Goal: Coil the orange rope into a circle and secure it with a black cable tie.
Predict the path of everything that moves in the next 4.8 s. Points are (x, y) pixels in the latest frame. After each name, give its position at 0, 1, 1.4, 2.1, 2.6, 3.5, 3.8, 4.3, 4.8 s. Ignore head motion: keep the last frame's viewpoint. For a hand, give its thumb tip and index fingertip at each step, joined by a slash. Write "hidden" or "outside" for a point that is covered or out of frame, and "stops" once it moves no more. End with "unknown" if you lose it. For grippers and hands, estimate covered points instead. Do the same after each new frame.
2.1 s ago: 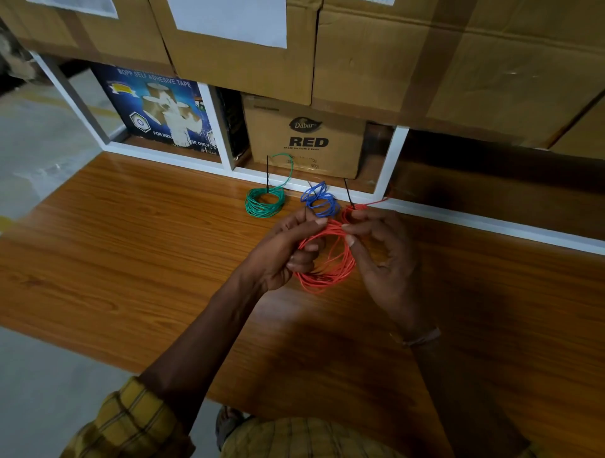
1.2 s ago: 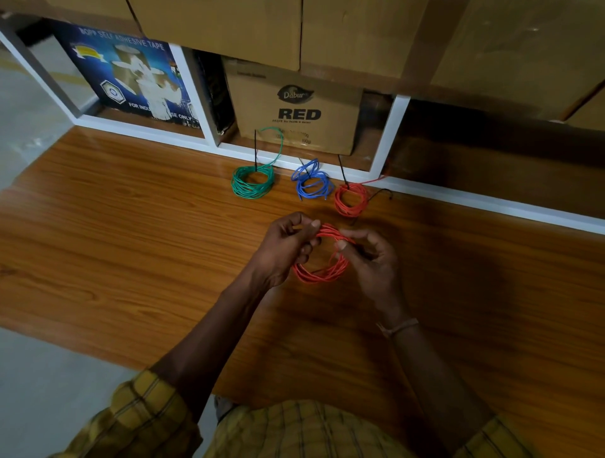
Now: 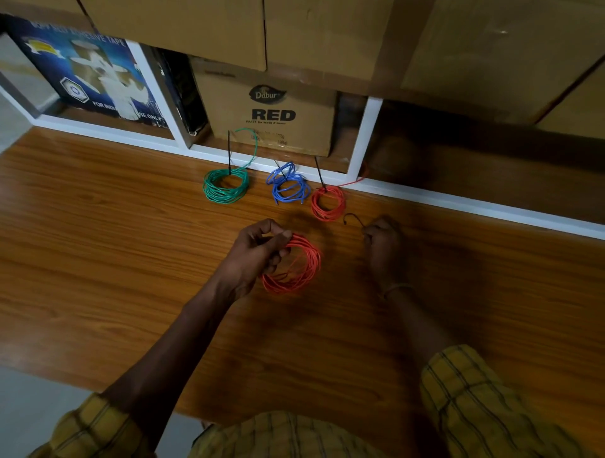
black cable tie: (359, 221) (317, 243) (331, 254) (309, 268) (303, 263) (320, 234) (325, 238) (320, 257) (319, 256)
left hand: (289, 234)/(286, 240) (281, 236)/(277, 244) (278, 236)/(273, 242) (289, 235)/(284, 243) (289, 229)/(293, 234) (293, 220)/(292, 226) (296, 217)/(292, 230) (301, 216)/(303, 224) (303, 217)/(306, 214)
right hand: (374, 237)/(366, 239) (339, 250)/(324, 243) (325, 258)/(315, 254) (306, 263)/(300, 258) (312, 255)/(306, 244) (325, 227)/(328, 221) (337, 217)/(329, 219) (326, 224)/(322, 232) (325, 227)/(321, 231)

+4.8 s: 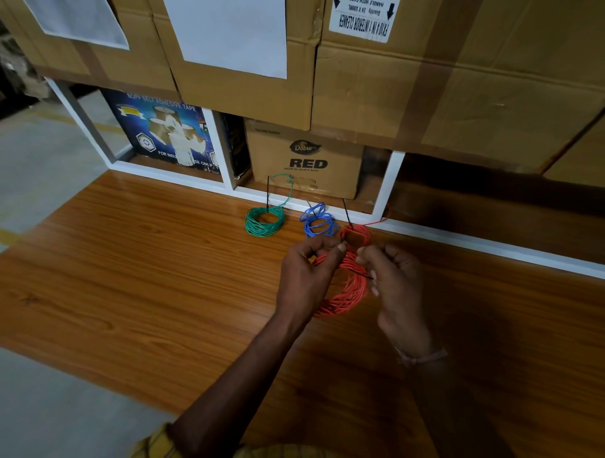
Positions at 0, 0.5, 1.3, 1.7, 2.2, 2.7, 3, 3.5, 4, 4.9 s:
large orange rope coil: (339, 284) (340, 286) (331, 284) (331, 290) (332, 293) (333, 298) (331, 297) (338, 304) (339, 307) (393, 257)
black cable tie: (360, 273) (361, 276) (350, 271) (354, 276) (355, 275) (350, 246) (352, 239) (356, 250) (357, 256) (405, 234)
left hand: (341, 245)/(343, 243) (342, 248)/(345, 244) (335, 255)/(338, 255) (339, 262)/(342, 258) (342, 266)/(344, 265) (337, 256)/(337, 266) (330, 256)/(329, 265) (342, 269)/(336, 274) (343, 273)/(336, 276) (334, 251)/(337, 251)
right hand: (361, 253)/(357, 256) (359, 254)/(356, 258) (357, 253)/(357, 255) (345, 247)/(344, 245) (347, 246)/(347, 244) (365, 211)/(366, 215) (379, 193)/(378, 198) (377, 202)/(374, 206) (372, 209)/(374, 210) (409, 256)/(420, 254)

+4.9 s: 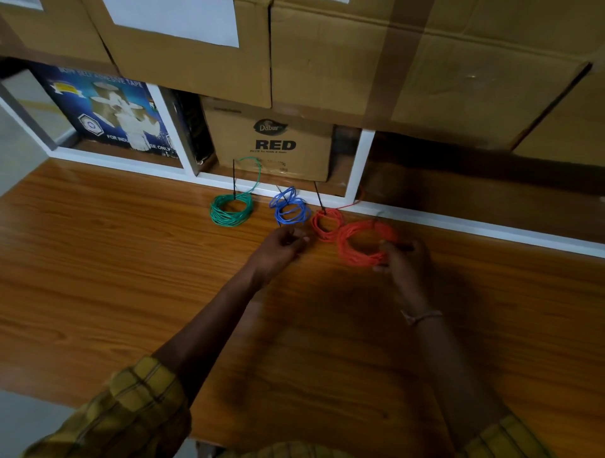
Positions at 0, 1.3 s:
large orange rope coil: (366, 243) (340, 226)
blue rope coil: (290, 208) (268, 213)
small red-orange rope coil: (327, 224) (300, 215)
left hand: (305, 240)/(308, 240) (275, 236)/(271, 213)
right hand: (381, 241)/(393, 238) (299, 243)/(313, 213)

